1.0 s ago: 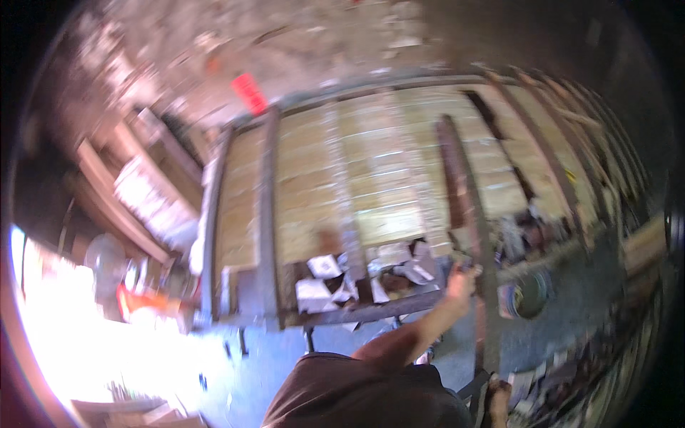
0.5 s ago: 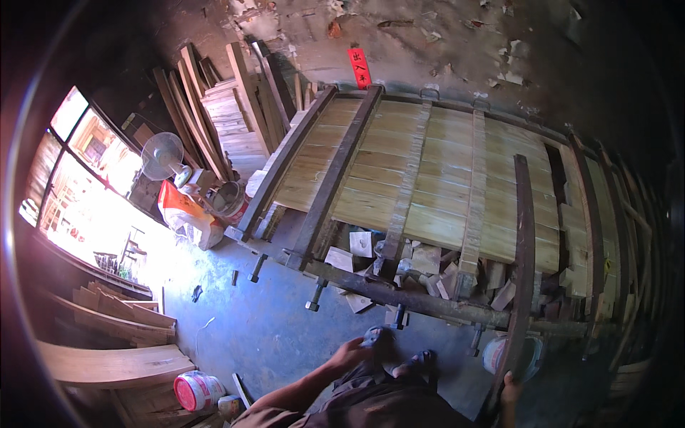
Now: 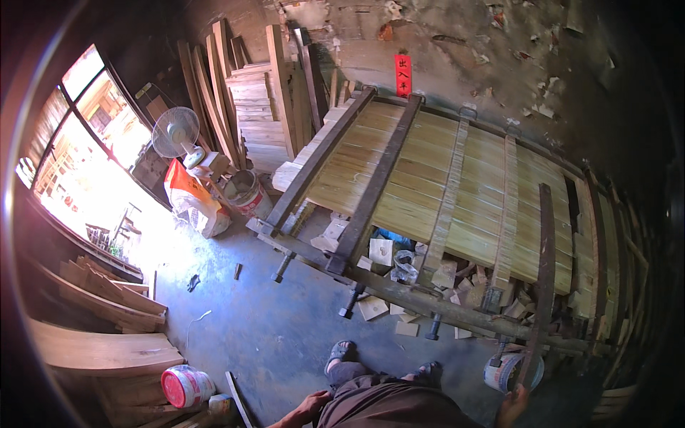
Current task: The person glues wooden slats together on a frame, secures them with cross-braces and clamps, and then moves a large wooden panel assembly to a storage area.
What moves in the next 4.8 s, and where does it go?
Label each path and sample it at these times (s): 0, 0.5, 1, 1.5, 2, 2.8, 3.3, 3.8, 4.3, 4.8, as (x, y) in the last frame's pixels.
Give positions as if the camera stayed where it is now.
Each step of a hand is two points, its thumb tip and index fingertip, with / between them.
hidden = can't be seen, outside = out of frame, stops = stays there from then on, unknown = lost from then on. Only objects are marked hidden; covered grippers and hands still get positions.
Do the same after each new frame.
wide pale wooden strip: hidden hidden hidden hidden hidden (294, 119) (286, 117) (244, 98) (255, 169) (320, 225)
narrow pale wooden strip: hidden hidden hidden hidden hidden hidden (292, 116) (246, 98) (251, 179) (331, 261)
left hand: (330, 393)/(334, 394) (286, 394)/(295, 385) (235, 395)/(243, 391) (173, 300)/(175, 296) (228, 184)/(232, 181) (306, 100)/(302, 101) (289, 109)/(288, 111) (250, 65)/(258, 63) (257, 163)/(262, 173) (317, 231)/(328, 232)
right hand: (512, 392)/(516, 386) (409, 412)/(412, 409) (391, 375)/(394, 371) (270, 247)/(273, 239) (271, 207)/(275, 200) (246, 176)/(253, 175) (246, 177)/(253, 176) (231, 165)/(243, 165) (212, 222)/(216, 224) (251, 302)/(264, 312)

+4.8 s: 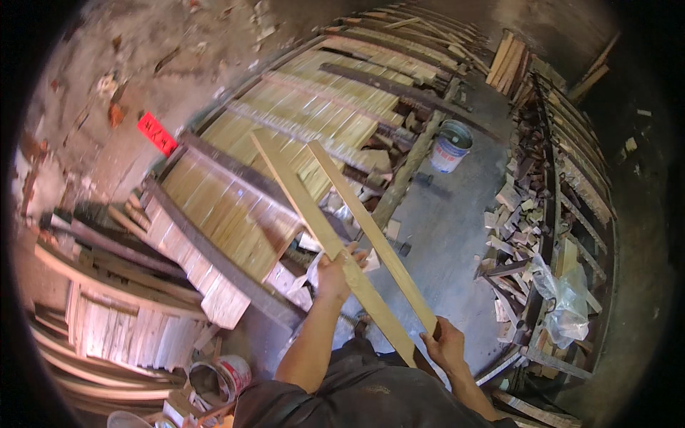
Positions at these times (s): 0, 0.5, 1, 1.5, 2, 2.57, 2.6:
wide pale wooden strip: (334, 248) (390, 180) (332, 138) (301, 138) (294, 141) stops
narrow pale wooden strip: (379, 242) (417, 193) (408, 105) (345, 97) (332, 92) stops
left hand: (344, 250)/(345, 240) (411, 184)/(406, 184) (336, 126)/(315, 123) (306, 133)/(297, 133) (304, 139)/(287, 143) (300, 137)/(282, 138) (301, 137)/(282, 137)
right hand: (423, 336)/(433, 320) (491, 263)/(494, 261) (432, 130)/(425, 114) (366, 111)/(362, 99) (374, 116)/(364, 104) stops

